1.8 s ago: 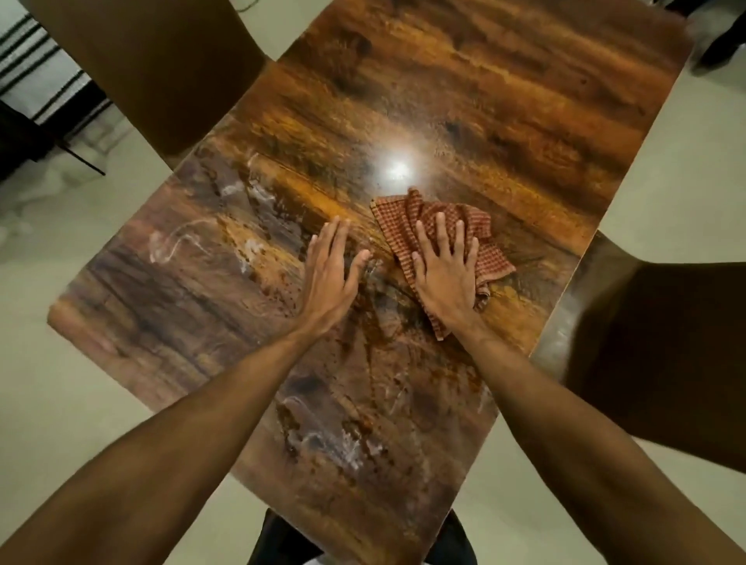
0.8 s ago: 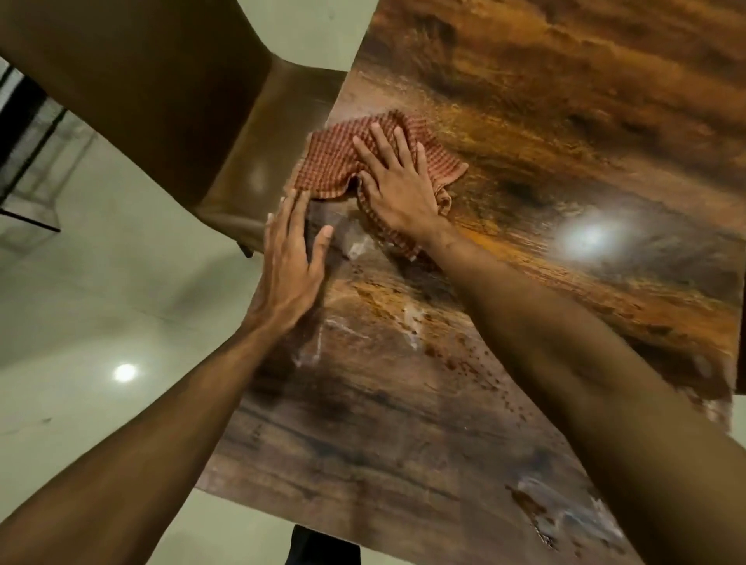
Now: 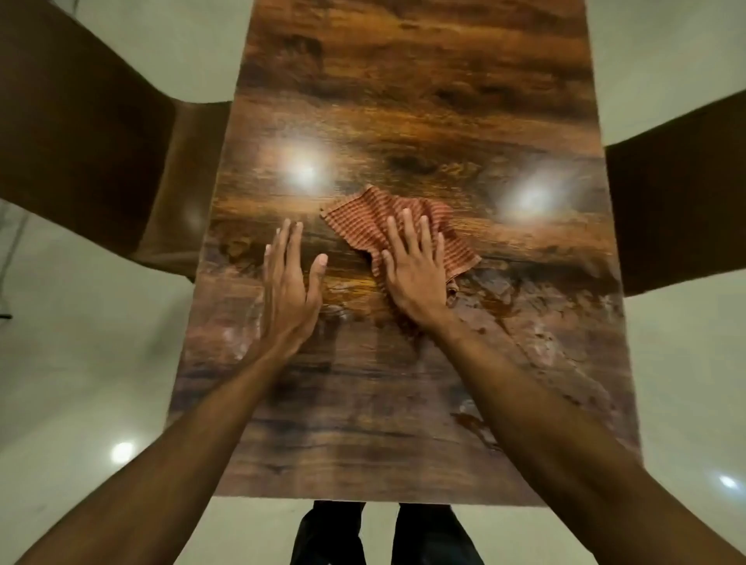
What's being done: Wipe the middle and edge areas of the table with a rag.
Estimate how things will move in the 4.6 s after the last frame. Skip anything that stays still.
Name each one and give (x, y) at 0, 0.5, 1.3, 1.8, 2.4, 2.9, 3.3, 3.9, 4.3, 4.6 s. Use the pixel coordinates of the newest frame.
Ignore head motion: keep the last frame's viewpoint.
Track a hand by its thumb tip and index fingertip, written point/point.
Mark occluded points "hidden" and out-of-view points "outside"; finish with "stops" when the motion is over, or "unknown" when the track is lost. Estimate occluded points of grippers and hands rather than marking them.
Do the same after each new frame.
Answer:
red checkered rag: (399, 233) (530, 263) (568, 285) (333, 265) (236, 272) (353, 320) (501, 328) (592, 360) (573, 380) (446, 379)
left hand: (319, 255)/(299, 224) (487, 278)/(464, 242) (479, 286)/(458, 249) (259, 265)/(242, 231) (161, 297)/(148, 268) (278, 339)/(259, 298) (438, 361)/(416, 314) (555, 393)/(530, 342) (477, 407)/(456, 360) (373, 419)/(353, 369)
right hand: (386, 251)/(394, 218) (522, 271)/(533, 240) (543, 287)/(566, 262) (300, 286)/(298, 250) (196, 299)/(205, 259) (338, 337)/(343, 299) (494, 335)/(504, 301) (587, 371)/(601, 340) (556, 387)/(580, 356) (429, 391)/(442, 351)

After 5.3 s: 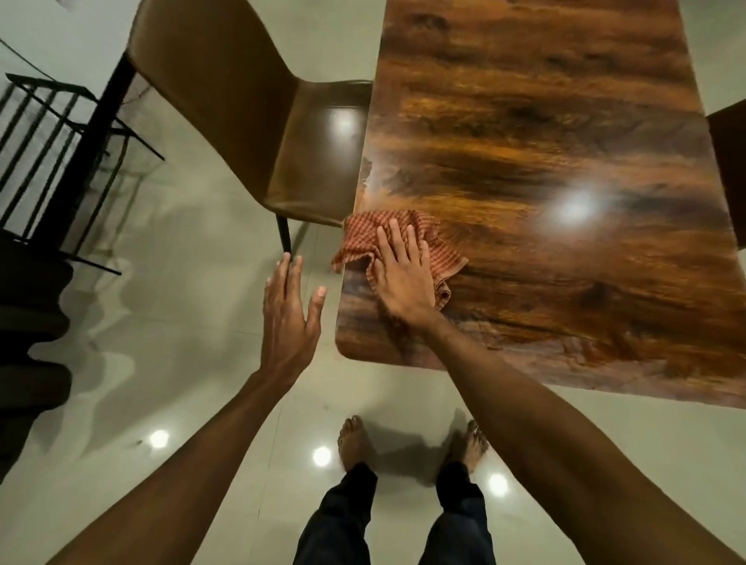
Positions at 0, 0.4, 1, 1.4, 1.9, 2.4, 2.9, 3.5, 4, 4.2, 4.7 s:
red checkered rag: (399, 248) (384, 308) (577, 331) (705, 348) (730, 353) (568, 337) (428, 319) (381, 281) (386, 184) (398, 167) (429, 123)
left hand: (319, 289)/(299, 260) (320, 303)/(299, 272) (466, 315)/(446, 278) (604, 322)/(582, 283) (662, 322)/(636, 284) (530, 330)/(504, 293) (379, 332)/(361, 297) (335, 296)/(317, 272) (357, 219)/(334, 203) (373, 191)/(349, 173) (426, 136)/(400, 118)
right hand: (378, 259)/(386, 228) (344, 322)/(355, 286) (551, 343)/(581, 314) (686, 358)/(707, 336) (729, 370)/(742, 349) (541, 358)/(558, 326) (423, 339)/(428, 303) (362, 307)/(362, 272) (363, 187)/(364, 159) (372, 172)/(366, 146) (418, 135)/(421, 107)

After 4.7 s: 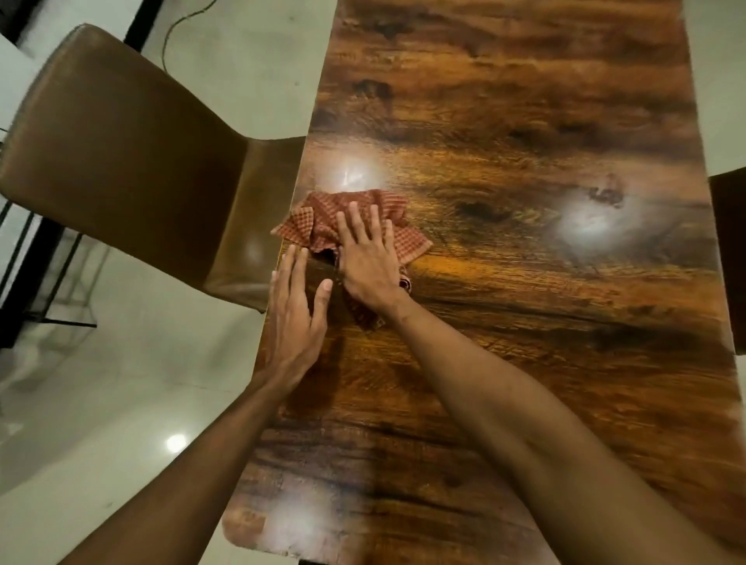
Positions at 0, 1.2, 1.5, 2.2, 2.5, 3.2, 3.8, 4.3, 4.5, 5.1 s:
red checkered rag: (354, 231) (519, 265) (596, 289) (694, 359) (647, 350) (604, 199) (651, 244) (691, 372) (680, 423) (429, 432)
left hand: (325, 280)/(303, 247) (469, 293)/(443, 257) (570, 327)/(542, 286) (674, 384)/(640, 334) (644, 373)/(603, 327) (552, 285)/(523, 248) (564, 294)/(537, 253) (631, 389)/(603, 336) (600, 416)/(571, 359) (318, 479)/(303, 423)
right hand: (340, 248)/(346, 211) (518, 274)/(521, 237) (594, 299)/(591, 261) (702, 377)/(714, 339) (633, 359)/(637, 318) (603, 199)/(612, 170) (651, 249)/(659, 218) (682, 386)/(692, 348) (656, 430)/(676, 394) (411, 451)/(428, 401)

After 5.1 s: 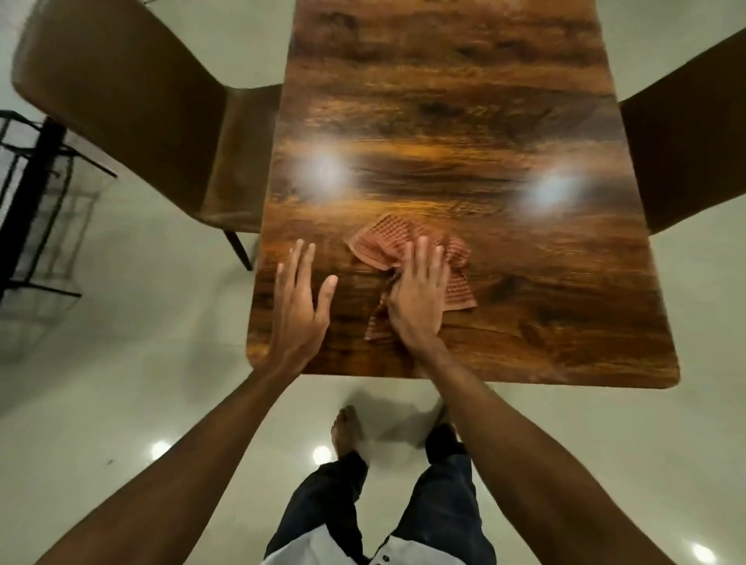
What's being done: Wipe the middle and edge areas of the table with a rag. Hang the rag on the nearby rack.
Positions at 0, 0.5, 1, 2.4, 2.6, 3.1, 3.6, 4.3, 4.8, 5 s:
red checkered rag: (414, 266) (341, 321) (484, 339) (555, 240) (466, 230) (452, 232) (441, 215) (215, 252) outside outside
left hand: (329, 276)/(312, 246) (282, 318)/(264, 286) (423, 339)/(401, 304) (522, 282)/(495, 250) (465, 254)/(440, 226) (427, 202)/(406, 175) (410, 213)/(403, 210) (174, 275)/(126, 233) outside outside
right hand: (401, 278)/(411, 246) (324, 353)/(327, 309) (473, 364)/(490, 329) (545, 251)/(549, 220) (459, 254)/(447, 221) (476, 223)/(490, 195) (475, 206)/(479, 196) (283, 233)/(265, 182) outside outside

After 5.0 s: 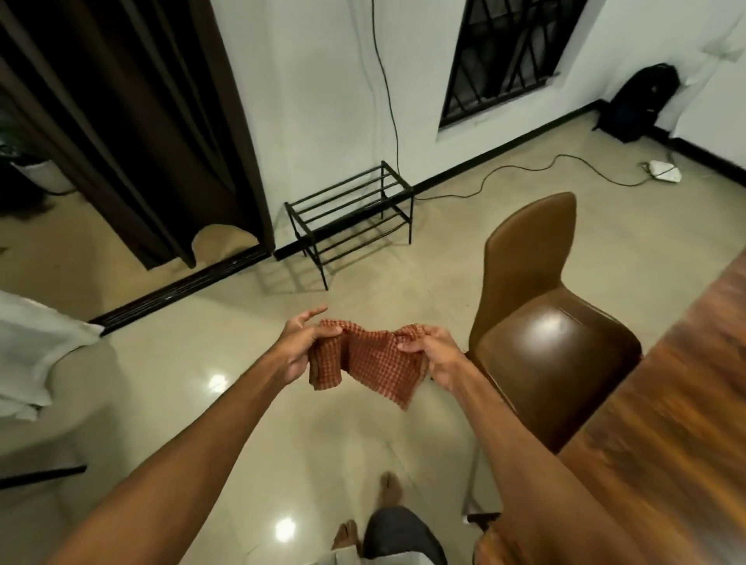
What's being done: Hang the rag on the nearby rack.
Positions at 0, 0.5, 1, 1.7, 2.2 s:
red checkered rag: (367, 358) (358, 236) (347, 192) (342, 207) (346, 212)
left hand: (341, 335)/(333, 310) (325, 222)/(317, 205) (317, 184)/(312, 172) (325, 212)/(317, 204) (330, 227)/(323, 215)
right hand: (399, 353)/(397, 340) (391, 221)/(388, 215) (375, 187)/(372, 185) (363, 201)/(356, 197) (365, 214)/(362, 201)

